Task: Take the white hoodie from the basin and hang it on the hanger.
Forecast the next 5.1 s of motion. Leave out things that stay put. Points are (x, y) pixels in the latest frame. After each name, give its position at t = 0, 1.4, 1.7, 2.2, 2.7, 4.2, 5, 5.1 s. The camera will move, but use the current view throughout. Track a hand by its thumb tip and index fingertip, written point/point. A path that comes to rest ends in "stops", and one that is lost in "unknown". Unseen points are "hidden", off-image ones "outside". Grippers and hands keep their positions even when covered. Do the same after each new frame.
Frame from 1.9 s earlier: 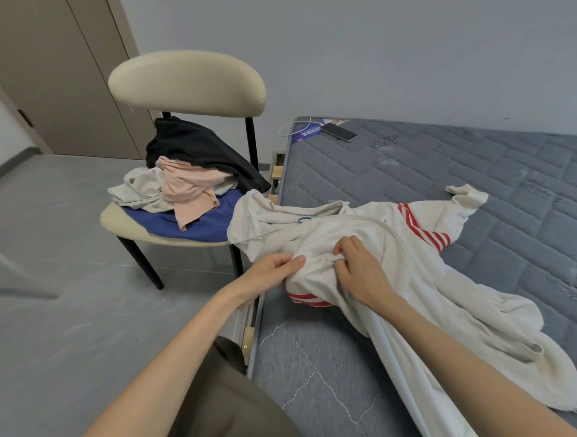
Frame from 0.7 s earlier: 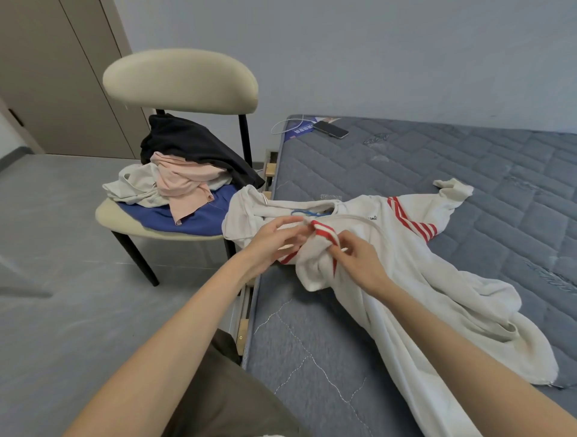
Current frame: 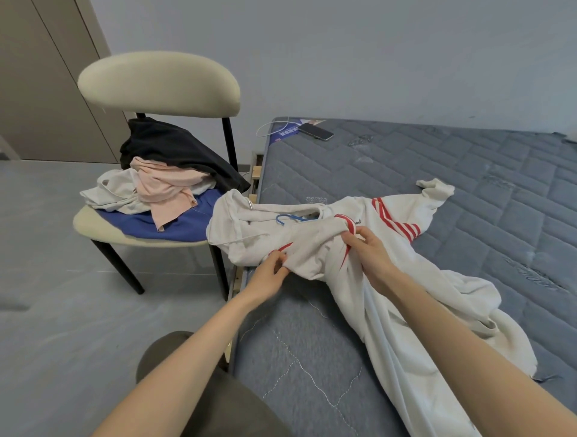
white hoodie with red stripes: (370, 284) (376, 297) (381, 297) (365, 308) (355, 290) (339, 308) (341, 300) (339, 299)
left hand: (288, 265)/(287, 266) (340, 312)/(325, 284) (331, 279)/(329, 280) (272, 197)/(266, 210) (204, 346)/(185, 345) (405, 361)/(403, 328) (400, 349)/(391, 345) (415, 346)/(405, 347)
right hand: (343, 230)/(340, 230) (330, 219)/(322, 231) (351, 220)/(342, 219) (298, 269)/(295, 268) (291, 271)/(285, 263) (462, 364)/(449, 336) (446, 309)/(449, 338) (473, 325)/(475, 349)

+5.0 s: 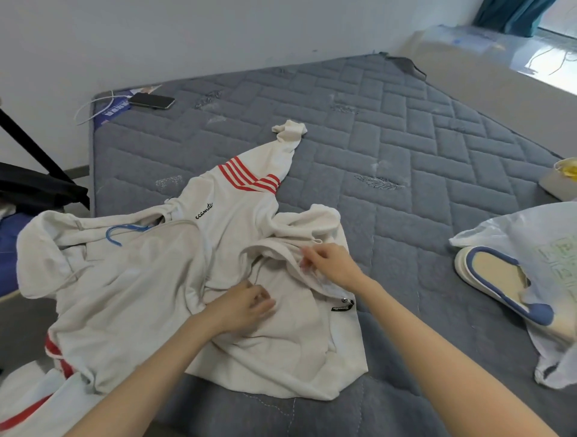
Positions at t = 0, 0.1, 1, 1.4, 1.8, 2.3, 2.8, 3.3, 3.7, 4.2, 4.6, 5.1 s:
left hand: (274, 303)/(270, 301) (288, 293)/(285, 296) (316, 293)/(320, 293) (313, 292)/(314, 291) (313, 291)/(314, 290) (311, 291)/(313, 290) (310, 289)/(311, 287) (311, 289)/(312, 289) (314, 292)/(315, 293) (308, 292)/(307, 300) (314, 296)/(313, 295) (314, 293)/(313, 290)
right hand: (303, 247)/(313, 271) (331, 250)/(336, 270) (326, 287)/(327, 294) (328, 284)/(325, 291) (326, 283)/(321, 290) (326, 285)/(322, 291) (326, 283)/(322, 289) (324, 282)/(319, 288) (318, 286)/(316, 292) (316, 281)/(315, 284) (316, 286)/(315, 287) (313, 281)/(315, 284)

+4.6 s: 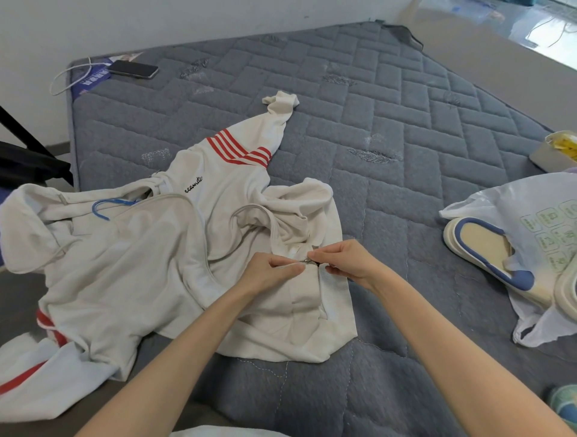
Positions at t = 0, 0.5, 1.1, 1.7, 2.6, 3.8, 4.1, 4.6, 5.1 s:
white hoodie with red stripes: (201, 261) (201, 261) (200, 262) (201, 262) (200, 263) (216, 262) (220, 250) (219, 251) (204, 259)
left hand: (305, 265)/(304, 264) (305, 262)/(304, 260) (313, 264)/(313, 259) (307, 263)/(301, 268) (309, 261)/(308, 270) (231, 226)/(228, 231) (213, 213)/(213, 219) (157, 218)/(157, 226) (141, 211)/(141, 218)
right hand: (307, 255)/(306, 257) (304, 251)/(306, 253) (314, 256)/(314, 259) (312, 261)/(312, 266) (319, 255)/(332, 273) (248, 236)/(251, 233) (286, 234)/(287, 233) (250, 241)/(245, 220) (180, 215)/(191, 225)

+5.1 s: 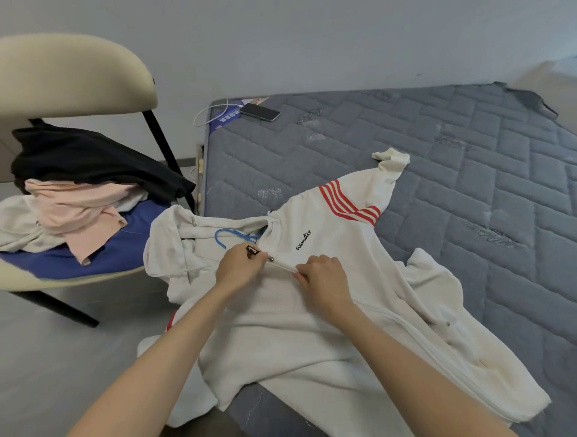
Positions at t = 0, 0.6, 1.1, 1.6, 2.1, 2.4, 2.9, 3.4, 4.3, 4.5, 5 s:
white hoodie with red stripes: (311, 315) (301, 304) (288, 293) (281, 303) (276, 290) (270, 280) (267, 278) (298, 296) (282, 282) (263, 268) outside
blue hanger: (252, 239) (252, 241) (246, 235) (243, 242) (243, 242) (243, 242) (243, 242) (243, 242) (228, 231) (187, 179) outside
left hand: (263, 253)/(261, 259) (224, 232)/(214, 243) (207, 224)/(216, 226) (143, 247)/(142, 259) (145, 241)/(148, 240) (114, 228)/(121, 227) (163, 229)/(173, 249) (266, 293)/(267, 307) (194, 265)/(202, 259) (182, 242)/(180, 229) outside
right hand: (298, 267)/(303, 276) (287, 258)/(282, 238) (258, 231)/(249, 220) (200, 212)/(196, 210) (199, 230)/(206, 231) (200, 177)/(198, 177) (212, 205)/(203, 204) (260, 229)/(250, 229) (213, 227)/(227, 231) (179, 173)/(195, 185) unknown

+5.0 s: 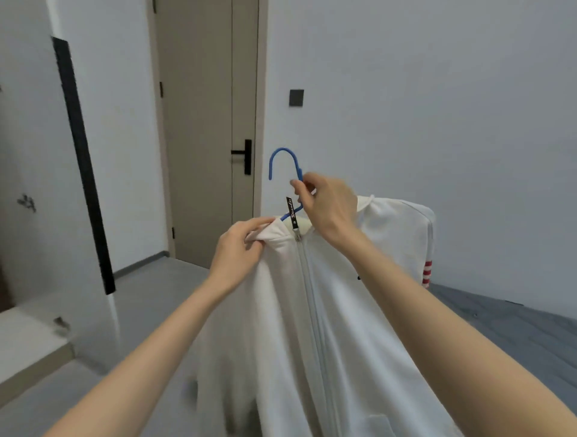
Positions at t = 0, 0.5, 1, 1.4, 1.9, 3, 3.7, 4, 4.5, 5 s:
white hoodie with red stripes: (316, 324) (109, 314) outside outside outside outside outside outside outside outside
blue hanger: (300, 205) (86, 175) outside outside outside (51, 266) outside (8, 312) (69, 304) (63, 279)
left hand: (258, 241)/(276, 218) (75, 222)/(87, 206) outside outside outside outside outside outside outside outside
right hand: (294, 176)/(301, 193) (73, 141)/(100, 166) outside outside outside (29, 244)/(38, 285) outside/(9, 285) outside/(12, 305) (57, 270)/(74, 302) (54, 244)/(67, 279)

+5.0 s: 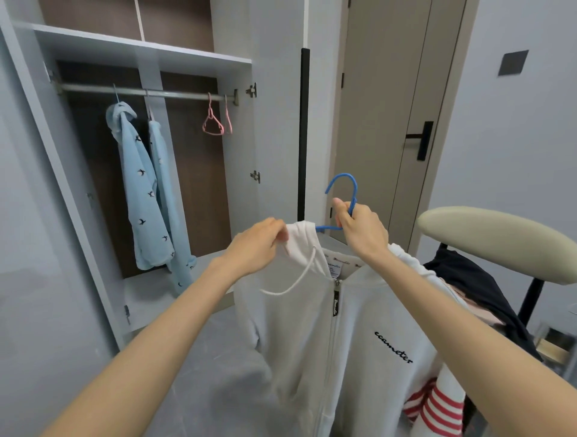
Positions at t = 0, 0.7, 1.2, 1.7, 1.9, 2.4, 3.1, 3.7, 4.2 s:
white hoodie with red stripes: (329, 342) (327, 341) (327, 344) (317, 352) (323, 358) (323, 363) (322, 360) (326, 361) (319, 365)
blue hanger: (344, 227) (348, 222) (346, 222) (322, 246) (335, 252) (335, 261) (340, 248) (348, 248) (319, 255)
left hand: (271, 237)/(286, 236) (260, 290)/(274, 259) (243, 325)/(254, 305) (271, 234)/(302, 238) (273, 265)/(292, 270) (281, 271)/(282, 264) (235, 247)/(245, 254) (224, 269)/(235, 270) (303, 270)/(301, 260)
right hand: (339, 201)/(346, 228) (348, 192)/(349, 221) (345, 194)/(345, 223) (314, 217)/(323, 249) (326, 221)/(334, 252) (329, 233)/(333, 262) (336, 216)/(336, 248) (345, 216)/(346, 247) (303, 224)/(322, 246)

